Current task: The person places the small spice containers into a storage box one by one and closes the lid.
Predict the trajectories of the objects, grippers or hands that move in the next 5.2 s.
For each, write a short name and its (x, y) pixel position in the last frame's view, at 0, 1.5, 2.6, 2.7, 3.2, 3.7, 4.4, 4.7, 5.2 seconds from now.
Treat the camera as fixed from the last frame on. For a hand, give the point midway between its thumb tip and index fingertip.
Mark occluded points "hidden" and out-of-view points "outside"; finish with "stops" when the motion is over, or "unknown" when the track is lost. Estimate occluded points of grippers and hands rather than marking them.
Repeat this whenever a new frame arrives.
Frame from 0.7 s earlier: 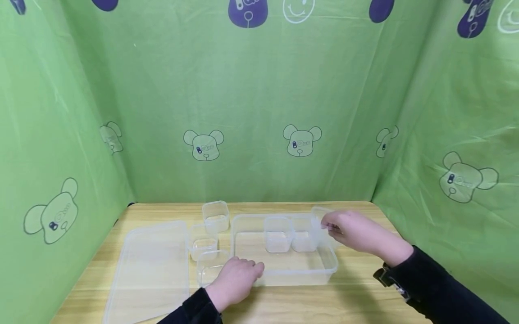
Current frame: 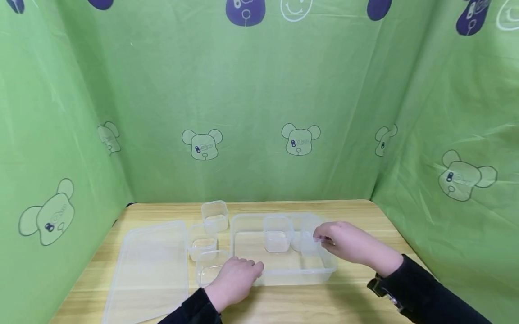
small clear plastic container: (315, 243) (312, 259) stops
right hand: (331, 240) (329, 259) (330, 259) (330, 258) (329, 256) (330, 245) (335, 237) stops

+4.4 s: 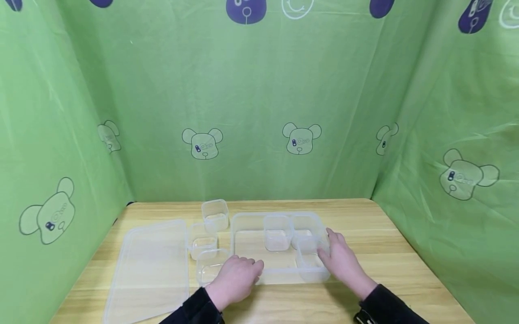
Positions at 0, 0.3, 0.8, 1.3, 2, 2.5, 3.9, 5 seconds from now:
small clear plastic container: (213, 267) (213, 267) (213, 267) (214, 268) (215, 268) (214, 268) (230, 227) (249, 228)
left hand: (270, 275) (271, 274) (268, 264) (249, 258) (235, 279) (232, 279) (248, 234) (267, 231)

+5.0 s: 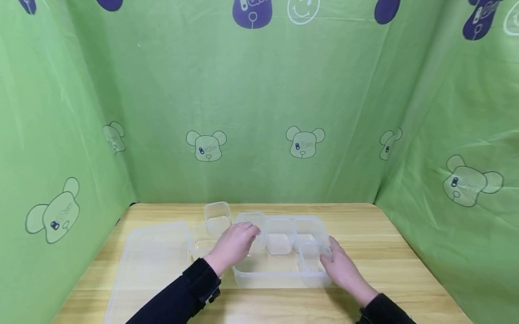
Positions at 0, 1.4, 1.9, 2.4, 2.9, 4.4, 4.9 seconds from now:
left hand: (269, 234) (264, 239) (266, 240) (266, 237) (250, 232) (222, 249) (225, 248)

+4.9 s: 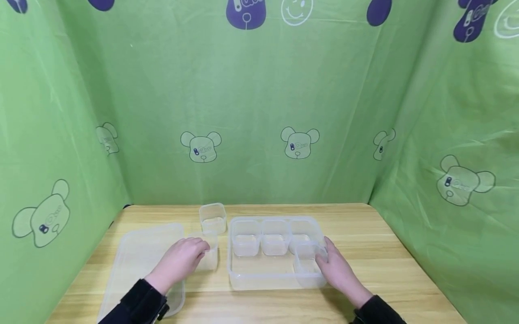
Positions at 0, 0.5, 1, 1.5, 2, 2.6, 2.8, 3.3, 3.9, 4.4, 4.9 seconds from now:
small clear plastic container: (204, 250) (204, 249) (206, 234) (221, 226) (249, 230) (269, 242) (272, 246) (277, 254) (278, 263) stops
left hand: (220, 250) (220, 246) (222, 235) (238, 229) (265, 230) (283, 243) (286, 246) (294, 253) (298, 262) (299, 266) (297, 266)

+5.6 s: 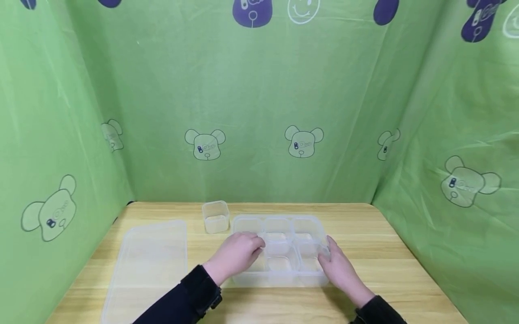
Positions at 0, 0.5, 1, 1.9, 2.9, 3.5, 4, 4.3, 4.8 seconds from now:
small clear plastic container: (216, 217) (216, 217) (216, 215) (216, 217) (215, 224) (217, 222) (229, 221) (238, 227) (246, 238)
left hand: (275, 247) (258, 229) (242, 217) (235, 221) (233, 226) (238, 224) (249, 225) (258, 232) (265, 240)

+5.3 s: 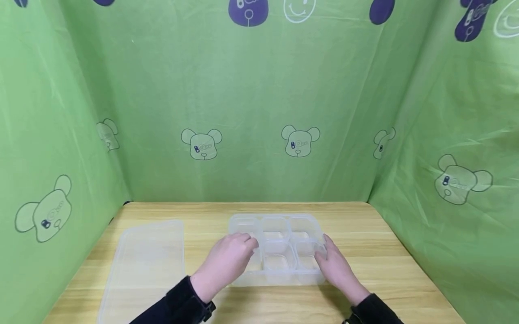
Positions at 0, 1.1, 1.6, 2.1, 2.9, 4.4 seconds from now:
small clear plastic container: (245, 250) (246, 260) stops
left hand: (266, 248) (266, 260) (264, 262) (259, 257) (247, 251) (172, 247)

